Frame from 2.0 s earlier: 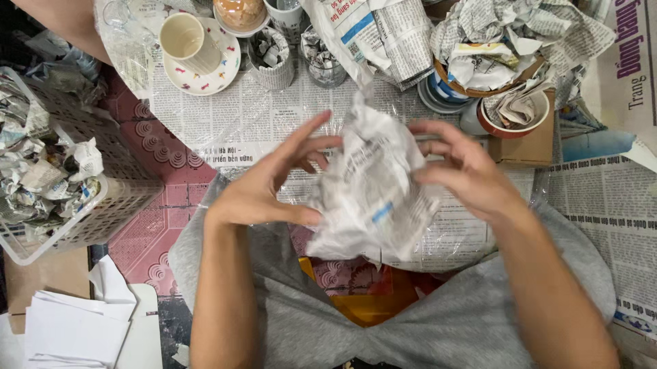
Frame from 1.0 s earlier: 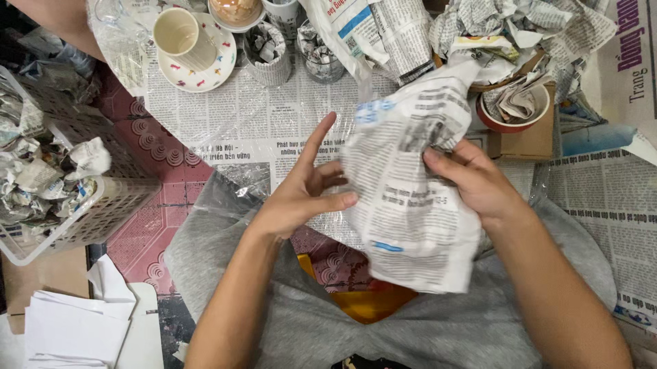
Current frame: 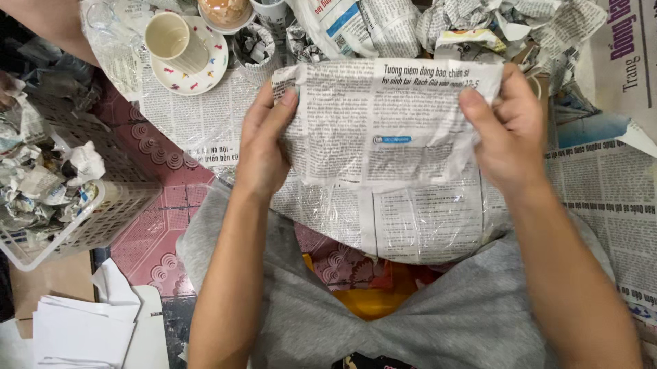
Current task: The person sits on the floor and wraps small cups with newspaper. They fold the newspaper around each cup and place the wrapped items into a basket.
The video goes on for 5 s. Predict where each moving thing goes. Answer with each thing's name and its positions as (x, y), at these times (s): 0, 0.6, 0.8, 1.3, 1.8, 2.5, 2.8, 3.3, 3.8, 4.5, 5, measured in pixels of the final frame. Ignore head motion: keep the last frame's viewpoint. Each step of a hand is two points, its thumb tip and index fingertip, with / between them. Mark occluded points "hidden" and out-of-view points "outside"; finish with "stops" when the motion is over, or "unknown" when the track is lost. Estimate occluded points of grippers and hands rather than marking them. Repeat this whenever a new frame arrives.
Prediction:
newspaper sheet with black headline: (385, 123) (371, 151) (386, 140) (395, 136) (400, 114) (398, 131) (398, 152) (385, 136) (391, 136) (401, 138) (398, 149)
left hand: (302, 104)/(302, 77) (360, 149)/(367, 131) (380, 160)/(385, 134) (388, 148)/(371, 81) (374, 130)/(375, 80) (373, 127)/(368, 124) (387, 171)/(391, 149) (360, 127)/(384, 112) (381, 152)/(378, 110) (389, 159)/(397, 121) (391, 159)/(390, 140)
right hand: (461, 94)/(462, 75) (430, 118)/(440, 94) (412, 157)/(409, 122) (418, 125)/(416, 94) (407, 151)/(417, 83) (411, 145)/(420, 107) (410, 149)/(412, 124) (382, 179)/(378, 143) (395, 155)/(396, 119) (410, 152)/(409, 120) (405, 159)/(399, 137)

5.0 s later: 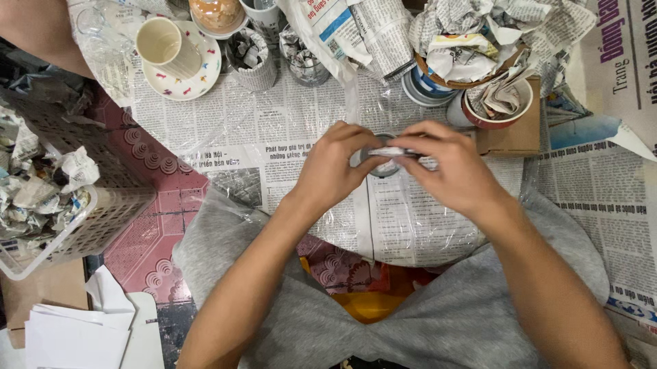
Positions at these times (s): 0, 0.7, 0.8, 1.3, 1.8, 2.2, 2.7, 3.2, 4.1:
newspaper sheet with black headline: (388, 152) (384, 151) (384, 148) (388, 108) (392, 105) (386, 105) stops
small blue-rimmed white cup: (383, 160) (384, 156) (384, 153) (391, 113) (394, 108) (388, 108) stops
newspaper sheet with large blue lettering: (250, 58) (250, 58) (250, 58) (250, 58) (250, 58) (250, 58) (274, 97) (352, 165) (335, 149)
left hand: (381, 162)/(380, 143) (377, 180)/(374, 126) (378, 175)/(371, 123) (387, 142)/(373, 91) (362, 130)/(352, 86) (264, 99)/(240, 60) (282, 122)/(274, 100) (350, 193)/(340, 177) (329, 140)/(350, 136)
right hand: (395, 162)/(388, 140) (376, 165)/(378, 145) (379, 166)/(384, 133) (387, 161)/(393, 124) (390, 157)/(402, 116) (345, 205)/(336, 181) (340, 206)/(326, 174) (351, 198)/(355, 136) (351, 193)/(363, 135)

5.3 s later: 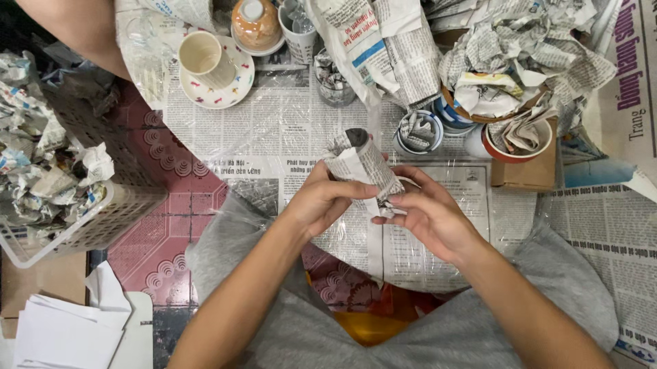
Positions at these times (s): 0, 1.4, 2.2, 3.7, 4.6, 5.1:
newspaper sheet with large blue lettering: (364, 172) (356, 162) (388, 196) (384, 179) (395, 193) (398, 203)
left hand: (369, 189)/(373, 149) (355, 175)/(361, 128) (371, 210)/(404, 173) (389, 186)/(398, 155) (412, 210)/(407, 158) (403, 217)/(413, 174)
right hand: (400, 195)/(390, 170) (387, 191)/(380, 180) (396, 215)/(404, 204) (401, 208)/(414, 187) (390, 248)/(385, 226) (409, 220)/(403, 204)

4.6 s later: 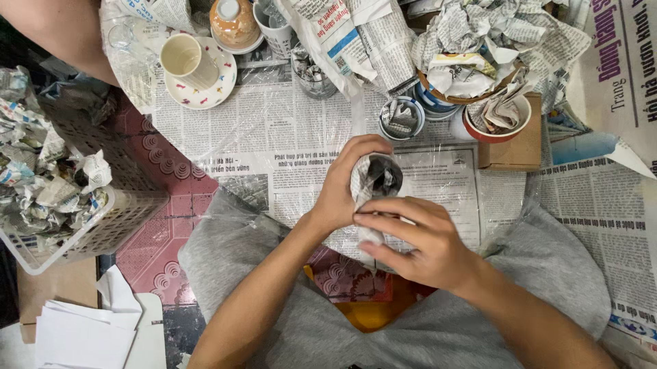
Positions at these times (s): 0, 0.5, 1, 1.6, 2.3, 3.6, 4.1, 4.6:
newspaper sheet with large blue lettering: (376, 184) (381, 194) (385, 196) (392, 202) (380, 209) (380, 207) (385, 214) (384, 207)
left hand: (395, 200)/(387, 149) (389, 208)/(396, 165) (381, 231)/(397, 178) (402, 239)/(411, 186) (373, 244)/(395, 195) (372, 240)/(393, 180) (372, 247)/(396, 193) (385, 242)/(402, 186)
right hand: (374, 239)/(368, 218) (392, 210)/(384, 195) (405, 178)/(401, 163) (414, 162)/(411, 156) (379, 237)/(396, 211) (396, 253)/(393, 234) (406, 241)/(412, 208) (394, 248)/(395, 231)

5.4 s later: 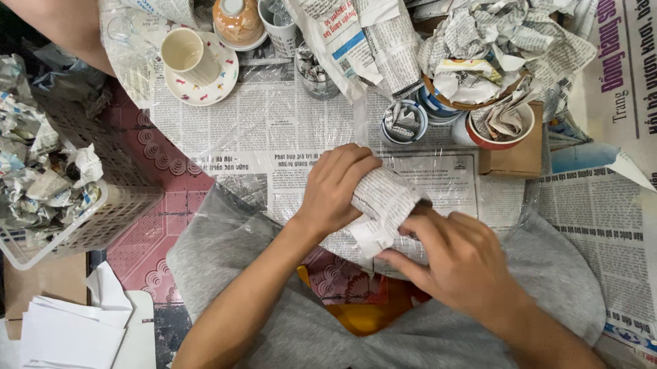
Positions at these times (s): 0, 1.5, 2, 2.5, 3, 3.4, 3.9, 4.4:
newspaper sheet with large blue lettering: (385, 205) (378, 172) (359, 183) (330, 194) (333, 201) (337, 197) (351, 200) (334, 192)
small pink cup: hidden hidden (376, 193) (370, 196) (377, 202) (379, 198) (394, 187) (412, 174)
left hand: (373, 192)/(376, 161) (359, 171)/(360, 157) (333, 180)/(340, 176) (293, 185)/(299, 179) (238, 148)/(307, 154) (318, 143)/(324, 140) (324, 148)/(319, 154) (333, 173)/(285, 133)
right hand: (387, 254)/(409, 227) (386, 177)/(390, 154) (375, 183)/(376, 172) (358, 206)/(367, 180) (358, 210)/(370, 180) (370, 200)/(372, 176) (378, 181)/(378, 164) (382, 185)/(406, 154)

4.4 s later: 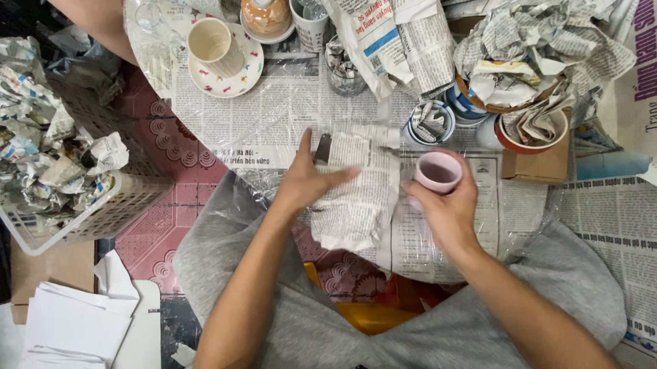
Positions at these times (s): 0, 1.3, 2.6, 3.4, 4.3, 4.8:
newspaper sheet with large blue lettering: (354, 190) (398, 165) (406, 207) (405, 177) (408, 190) (416, 204)
small pink cup: (436, 176) hidden hidden hidden hidden (413, 173)
left hand: (355, 171)/(307, 128) (374, 203)/(374, 143) (383, 200)/(387, 153) (384, 182)/(367, 114) (391, 195)/(394, 183) (399, 208)/(412, 184)
right hand: (405, 186)/(431, 156) (405, 203)/(401, 183) (422, 205)/(415, 191) (435, 195)/(431, 158) (434, 197)/(433, 170) (427, 198)/(424, 181)

